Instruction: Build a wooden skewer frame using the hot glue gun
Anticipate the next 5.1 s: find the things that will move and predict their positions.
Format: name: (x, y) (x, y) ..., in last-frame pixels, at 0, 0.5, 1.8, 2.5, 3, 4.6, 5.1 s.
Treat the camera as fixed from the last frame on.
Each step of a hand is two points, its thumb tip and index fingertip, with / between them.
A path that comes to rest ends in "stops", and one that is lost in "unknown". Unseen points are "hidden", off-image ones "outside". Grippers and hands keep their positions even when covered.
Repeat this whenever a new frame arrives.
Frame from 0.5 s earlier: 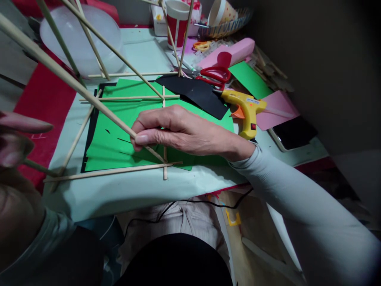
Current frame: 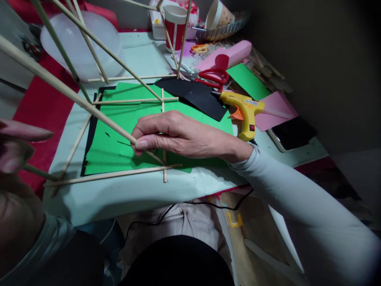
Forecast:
long wooden skewer: (98, 114) (82, 106) (84, 138) (18, 128) (57, 125) hidden (90, 109)
right hand: (129, 145)/(139, 159) (123, 149)/(140, 159) (132, 163)/(144, 167) (190, 169)/(187, 168) (195, 151)/(195, 159) (103, 128)/(85, 118) (169, 156)/(168, 157)

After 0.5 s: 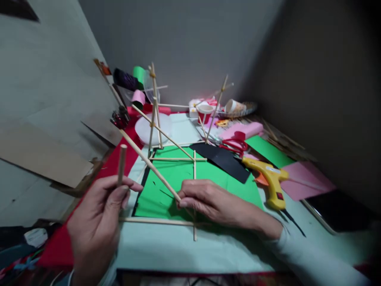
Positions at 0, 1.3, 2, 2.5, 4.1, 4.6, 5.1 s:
long wooden skewer: (156, 172) (148, 189) (143, 190) (161, 193) hidden (157, 172) (151, 176)
wooden skewer: hidden (123, 182) (118, 188) (140, 180) hidden hidden (164, 183)
right hand: (175, 204)/(178, 211) (174, 214)/(179, 219) (218, 230)/(214, 228) (222, 210)/(222, 219) (177, 196)/(167, 187) (200, 212)/(198, 212) (198, 214)/(196, 212)

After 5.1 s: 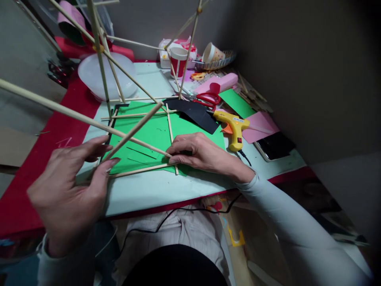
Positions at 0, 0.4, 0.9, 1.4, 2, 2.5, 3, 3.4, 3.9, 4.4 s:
long wooden skewer: (107, 129) (99, 126) (110, 117) (115, 118) (116, 125) (117, 124) (104, 121) (121, 131) (130, 134) (120, 138)
wooden skewer: (128, 137) (134, 144) (139, 159) (138, 158) (138, 158) (138, 159) (139, 159) (138, 157) (77, 126) (54, 120)
left hand: (116, 159)/(105, 138) (117, 159)/(105, 164) (139, 176)/(149, 166) (137, 174)/(148, 168) (138, 174)/(149, 168) (138, 174)/(147, 167) (137, 176)/(147, 168) (137, 155)/(135, 151) (74, 139)/(80, 138) (53, 121)/(72, 116)
right hand: (168, 162)/(166, 162) (166, 164)/(165, 163) (165, 164)/(162, 161) (163, 163)/(164, 161) (162, 164)/(164, 162) (162, 164)/(162, 161) (161, 164)/(161, 162) (158, 163)/(163, 165) stops

